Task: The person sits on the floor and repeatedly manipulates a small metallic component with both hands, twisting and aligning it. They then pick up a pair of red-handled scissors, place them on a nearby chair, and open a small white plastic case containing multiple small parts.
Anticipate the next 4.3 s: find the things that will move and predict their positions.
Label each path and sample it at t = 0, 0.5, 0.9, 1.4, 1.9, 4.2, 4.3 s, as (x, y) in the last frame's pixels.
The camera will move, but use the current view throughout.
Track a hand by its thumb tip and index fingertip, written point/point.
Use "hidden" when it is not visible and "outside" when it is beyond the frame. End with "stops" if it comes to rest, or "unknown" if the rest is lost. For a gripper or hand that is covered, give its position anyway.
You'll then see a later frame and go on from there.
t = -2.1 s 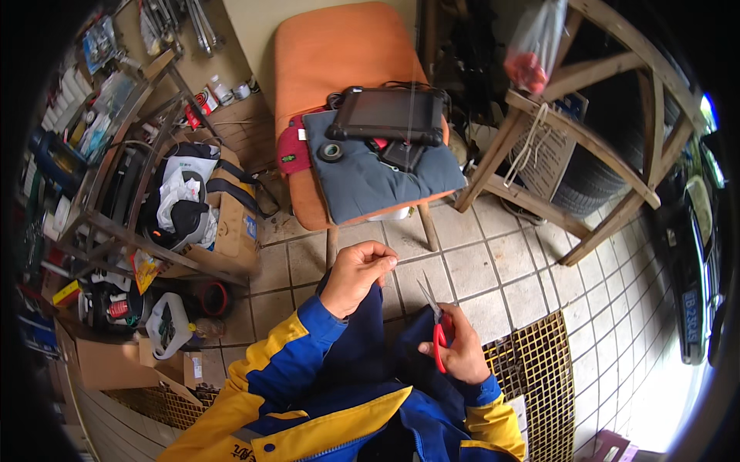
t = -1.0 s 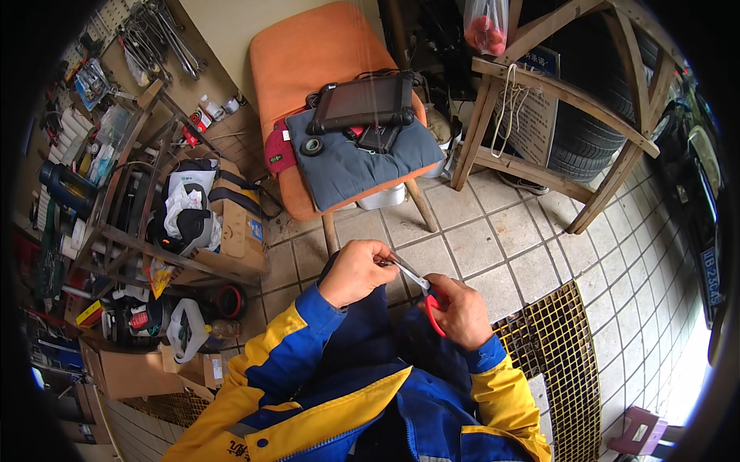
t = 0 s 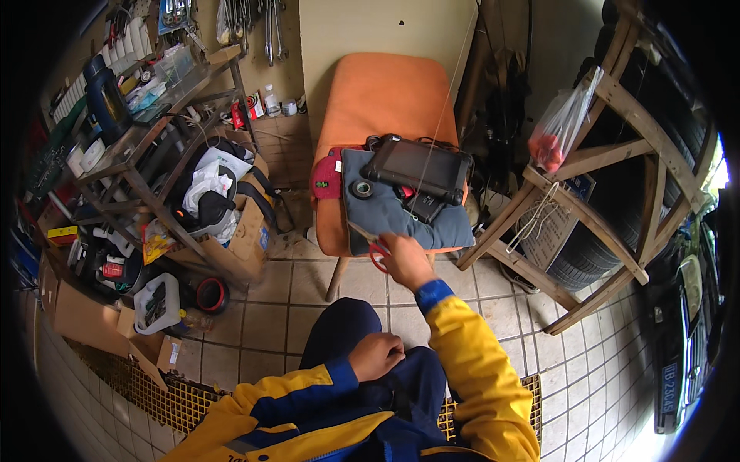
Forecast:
red-handled scissors: (373, 246) (369, 219) stops
left hand: (403, 356)/(398, 353) (402, 351)/(399, 349) (400, 263)/(400, 261) (408, 216)/(409, 216) (405, 219)/(405, 220) (458, 316)/(459, 313) (458, 316)/(459, 312)
right hand: (387, 255)/(384, 239) (421, 306)/(411, 311) (418, 335)/(411, 336) (469, 320)/(459, 323) (448, 314)/(444, 313) (509, 303)/(497, 302) (510, 303)/(498, 300)

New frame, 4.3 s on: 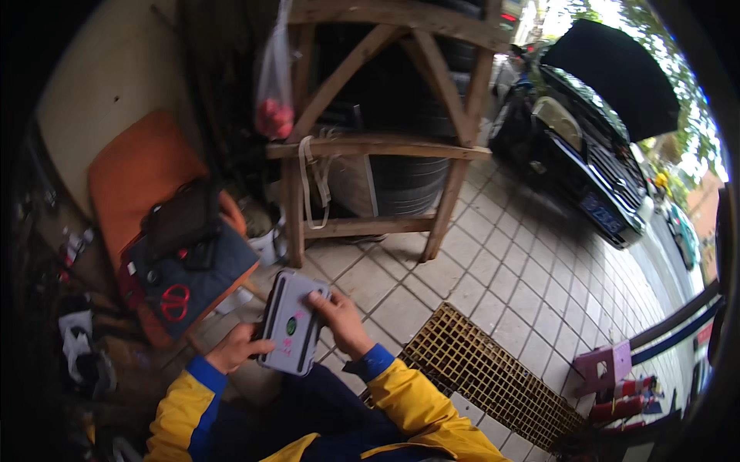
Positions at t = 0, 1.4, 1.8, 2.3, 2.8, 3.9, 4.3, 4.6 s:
small white plastic parts case: (293, 323) (235, 402) (226, 408) (215, 406) (208, 402) (220, 402) (214, 409) (213, 410)
left hand: (271, 342)/(280, 332) (238, 415)/(243, 412) (229, 418)/(233, 416) (210, 416)/(218, 416) (215, 415)/(219, 417) (240, 416)/(217, 420) (206, 431)/(208, 433) (210, 439)/(214, 437)
right hand: (315, 294)/(309, 295) (236, 394)/(244, 390) (231, 401)/(234, 395) (219, 397)/(218, 390) (216, 397)/(222, 396) (237, 396)/(238, 396) (233, 397)/(237, 396) (227, 399)/(235, 394)

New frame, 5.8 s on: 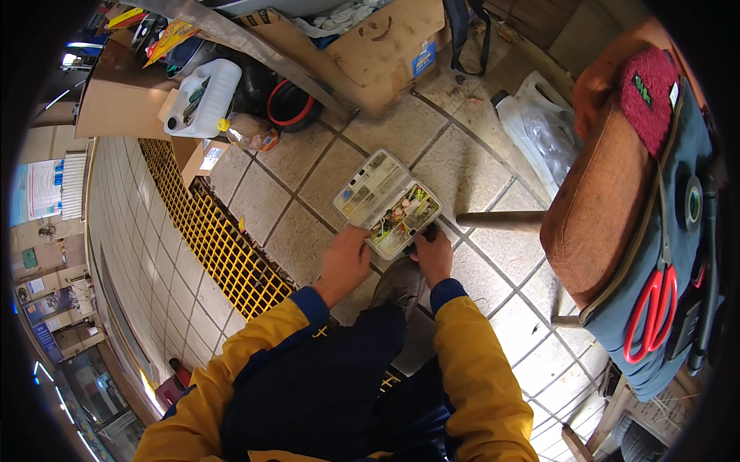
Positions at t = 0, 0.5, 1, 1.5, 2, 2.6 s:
small white plastic parts case: (388, 204) (388, 201) (389, 202) (388, 201) (387, 210) (385, 228)
left hand: (367, 245)/(366, 226) (362, 230)/(356, 208) (389, 256)/(395, 225) (380, 245)/(381, 213) (357, 223)/(347, 202) (382, 240)/(382, 217)
right hand: (417, 234)/(424, 234) (386, 234)/(444, 221) (415, 234)/(442, 220) (414, 231)/(429, 228) (402, 230)/(417, 231) (402, 247)/(410, 233)

